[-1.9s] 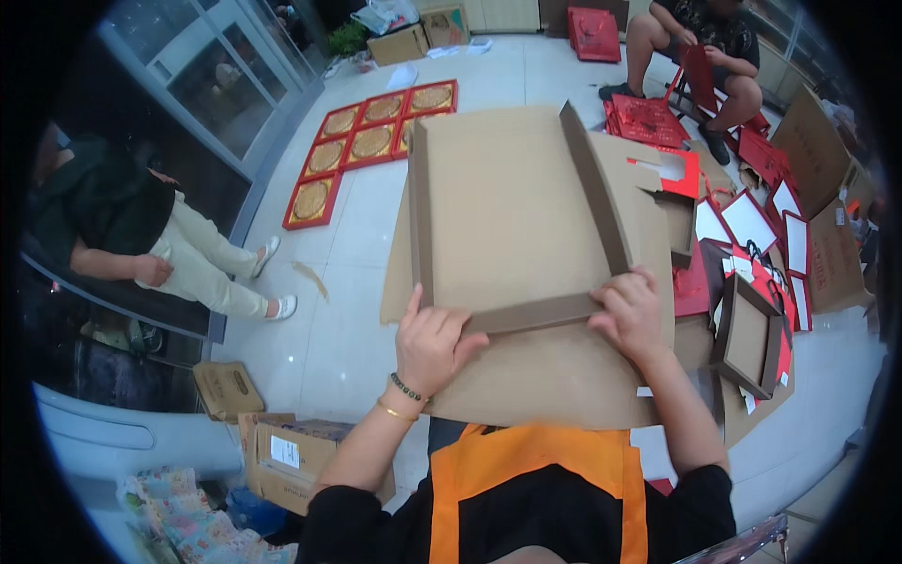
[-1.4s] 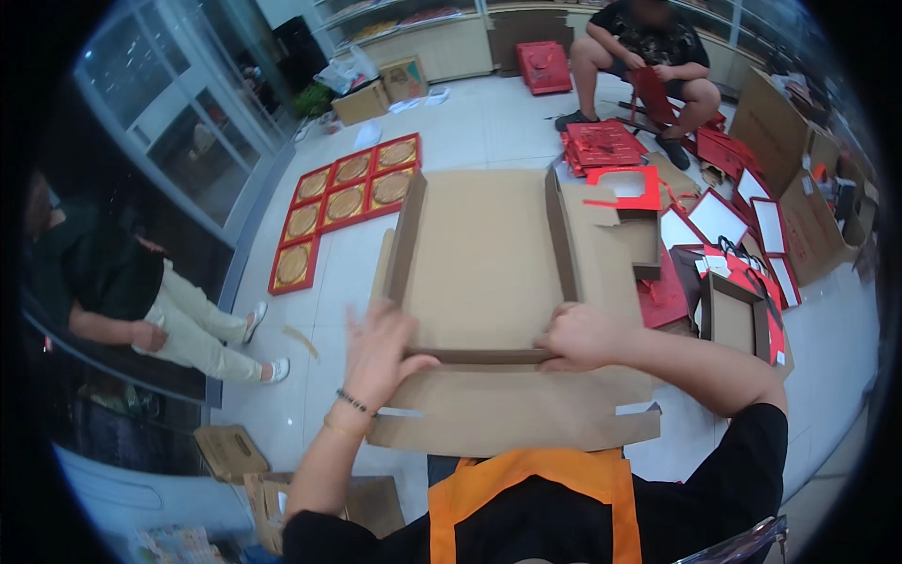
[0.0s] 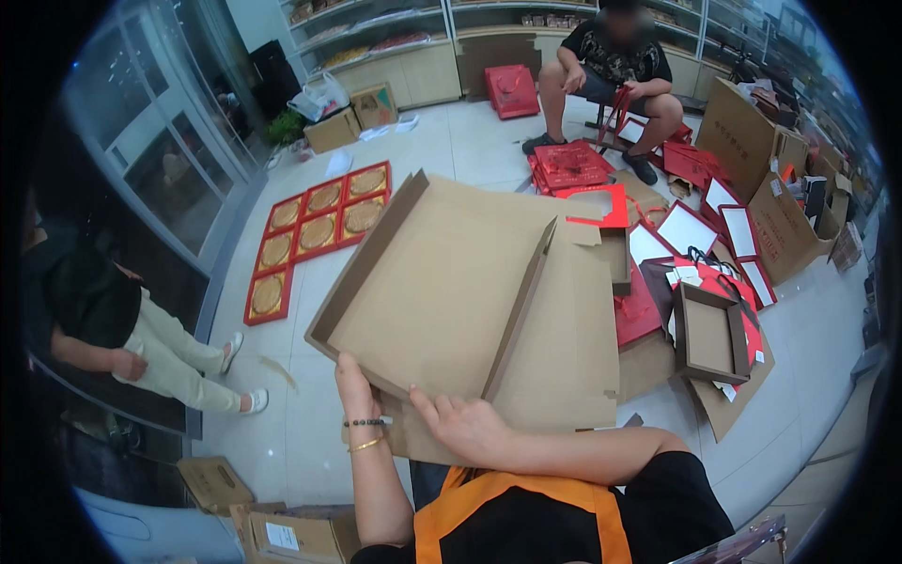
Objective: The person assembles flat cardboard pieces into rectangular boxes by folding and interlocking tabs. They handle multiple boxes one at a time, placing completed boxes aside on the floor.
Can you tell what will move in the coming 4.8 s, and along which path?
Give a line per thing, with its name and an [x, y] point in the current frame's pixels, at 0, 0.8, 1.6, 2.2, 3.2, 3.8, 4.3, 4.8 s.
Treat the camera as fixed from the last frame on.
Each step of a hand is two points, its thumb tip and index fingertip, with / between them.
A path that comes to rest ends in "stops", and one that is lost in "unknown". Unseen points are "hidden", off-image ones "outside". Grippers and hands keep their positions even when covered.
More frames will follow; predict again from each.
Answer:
brown cardboard box tray: [430, 296] [469, 345] [480, 325] [478, 326] [479, 314] [479, 310] [476, 307] [476, 301]
left hand: [349, 347]/[364, 340] [372, 337]/[372, 320] [457, 414]/[430, 384] [460, 387]/[439, 367] [465, 386]/[474, 371] [441, 383]/[446, 377] [417, 395]/[440, 371] [409, 427]/[443, 383]
right hand: [445, 420]/[418, 384] [555, 263]/[551, 232] [574, 346]/[552, 318] [608, 382]/[584, 367] [560, 380]/[550, 360] [568, 364]/[560, 353] [589, 377]/[564, 366] [599, 394]/[563, 381]

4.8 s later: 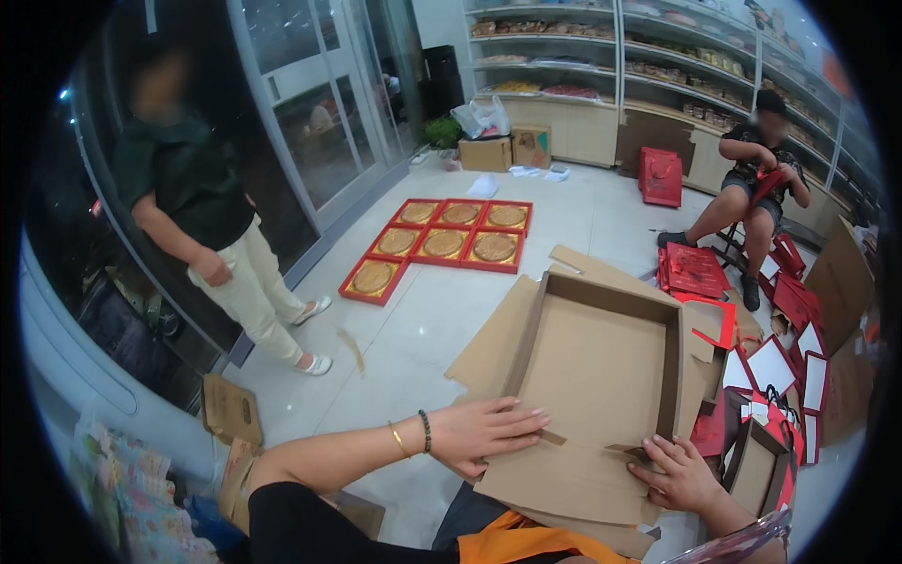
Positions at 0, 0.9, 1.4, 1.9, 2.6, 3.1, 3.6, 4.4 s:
brown cardboard box tray: [595, 374] [612, 361] [601, 369] [592, 366] [528, 373] [474, 365] [530, 332] [582, 343]
left hand: [485, 464]/[538, 437] [526, 394]/[522, 380] [524, 434]/[512, 414] [524, 399]/[491, 359] [415, 395]/[415, 389] [362, 388]/[372, 384] [428, 358]/[427, 350] [460, 397]/[463, 380]
right hand: [655, 493]/[633, 471] [643, 432]/[653, 419] [624, 462]/[643, 442] [614, 463]/[628, 443] [505, 463]/[504, 447] [478, 461]/[489, 450] [502, 450]/[506, 399] [487, 439]/[476, 402]

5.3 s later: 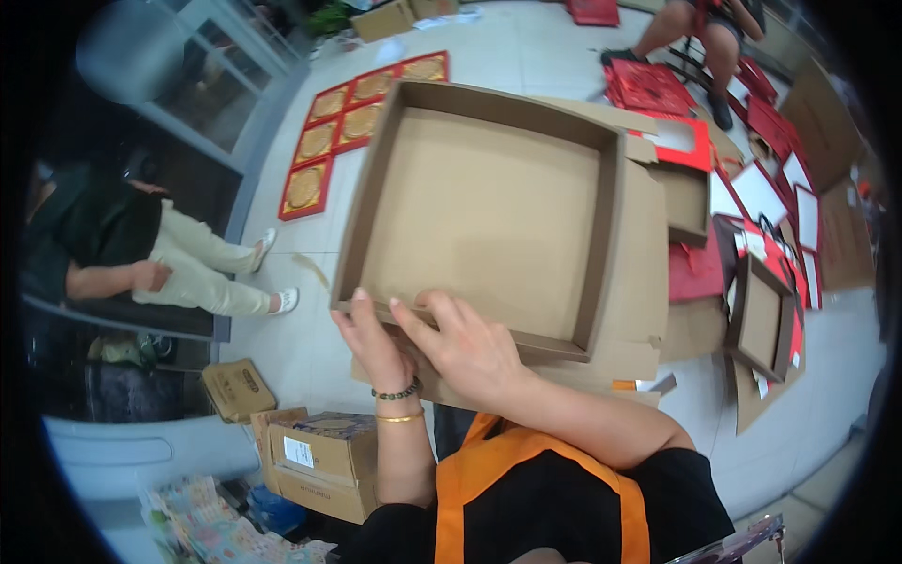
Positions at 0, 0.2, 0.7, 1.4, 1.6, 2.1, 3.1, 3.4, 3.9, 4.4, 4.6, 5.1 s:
brown cardboard box tray: [486, 223] [506, 214] [500, 216] [550, 218] [564, 222] [546, 215] [771, 319] stops
brown foldable cardboard box blank: [537, 269] [537, 269] [537, 269] [537, 269] [537, 269] [537, 269] [537, 269] [537, 269] [521, 242] [520, 254] [512, 252] [519, 250]
left hand: [354, 292]/[350, 291] [364, 289]/[378, 276] [380, 292]/[394, 280] [471, 289]/[465, 275] [479, 280]/[480, 272] [463, 269]/[465, 262] [506, 404]/[537, 347] [506, 404]/[538, 352] [530, 419]/[545, 382] [422, 285]/[385, 251] [404, 276]/[371, 269] [372, 272]/[370, 261]
right hand: [443, 341]/[408, 304] [461, 346]/[433, 311] [544, 369]/[517, 336] [548, 341]/[533, 310] [552, 342]/[546, 316] [553, 323]/[582, 279] [750, 341]/[734, 338] [699, 325]/[694, 318] [658, 274]/[674, 261] [641, 261]/[678, 245] [639, 261]/[675, 243] [650, 262]/[690, 234]

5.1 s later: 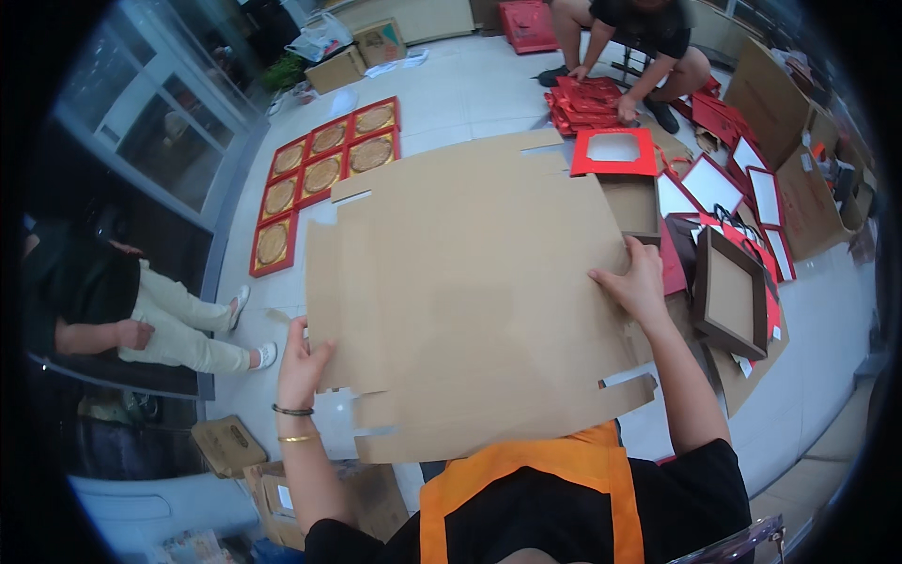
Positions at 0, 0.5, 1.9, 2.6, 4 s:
brown foldable cardboard box blank: [472, 289] [480, 297] [496, 288] [464, 282] [491, 290]
stack of flat cardboard blanks: hidden [480, 304] [480, 304] [490, 296] [682, 266]
left hand: [330, 334]/[327, 324] [376, 314]/[399, 310] [312, 355]/[317, 347] [392, 386]/[391, 375] [341, 347]/[335, 307]
right hand: [597, 275]/[632, 239] [617, 231]/[596, 239] [624, 285]/[613, 267] [517, 398]/[506, 382] [676, 290]/[672, 288]

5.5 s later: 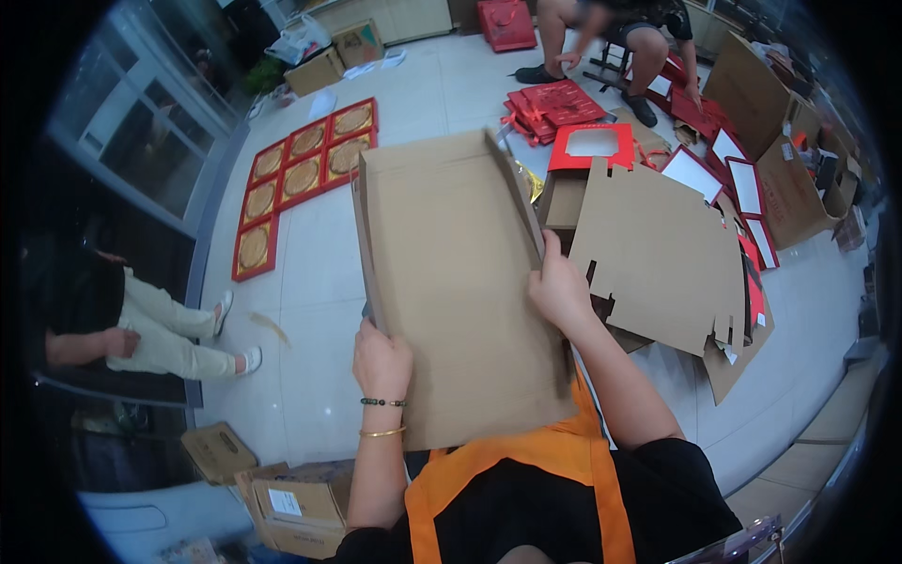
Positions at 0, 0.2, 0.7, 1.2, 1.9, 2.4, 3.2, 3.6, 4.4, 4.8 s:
brown foldable cardboard box blank: [462, 282] [459, 284] [452, 296] [467, 312] [448, 258] [456, 244] [437, 236] [436, 237] [436, 258] [442, 287]
left hand: [392, 336]/[368, 323] [386, 329]/[372, 313] [361, 395]/[385, 390] [328, 349]/[328, 340] [395, 398]/[414, 379] [394, 364]/[394, 360] [384, 347]/[378, 332] [404, 369]/[381, 354] [375, 327]/[377, 313] [323, 327]/[326, 297]
right hand: [544, 277]/[550, 243] [544, 283]/[534, 244] [599, 353]/[571, 340] [616, 287]/[603, 261] [567, 341]/[546, 331] [554, 327]/[551, 300] [517, 331]/[523, 297] [534, 319]/[535, 304] [425, 418]/[443, 386] [506, 178]/[479, 116]

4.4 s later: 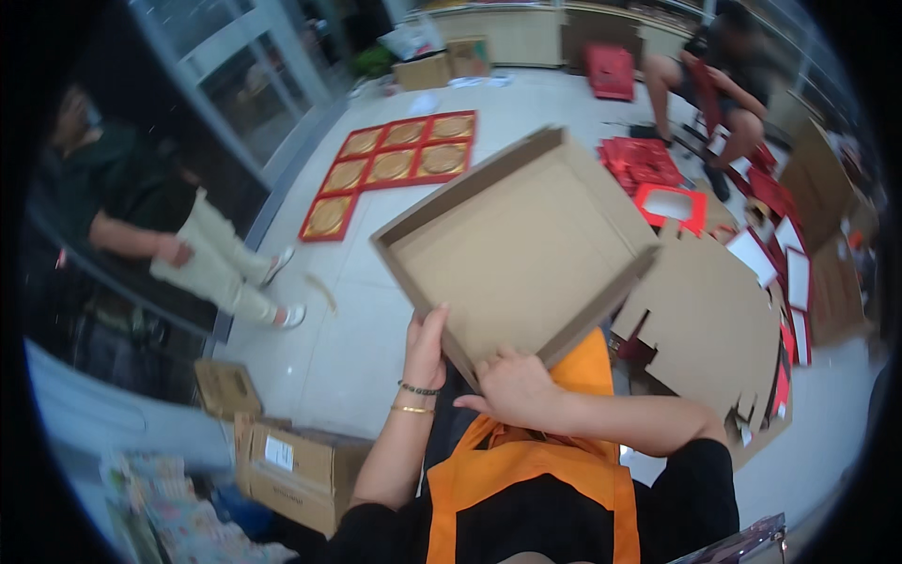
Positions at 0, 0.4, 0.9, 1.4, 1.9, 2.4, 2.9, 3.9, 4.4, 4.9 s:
brown foldable cardboard box blank: [514, 261] [520, 282] [539, 281] [541, 291] [536, 277] [535, 281] [538, 254] [534, 254] [511, 273] [507, 306]
left hand: [442, 307]/[445, 297] [399, 288]/[406, 266] [469, 368]/[462, 310] [468, 366]/[470, 347] [472, 354]/[495, 342] [448, 382]/[475, 364] [460, 324]/[428, 298] [464, 350]/[460, 323] [448, 307]/[414, 285] [428, 326]/[404, 271]
right hand: [463, 404]/[487, 379] [595, 203]/[584, 146] [620, 262]/[626, 257] [643, 321]/[634, 287] [609, 351]/[612, 335] [635, 361]/[611, 344] [612, 320]/[628, 279] [602, 340]/[605, 324] [475, 406]/[497, 389] [588, 229]/[600, 219]

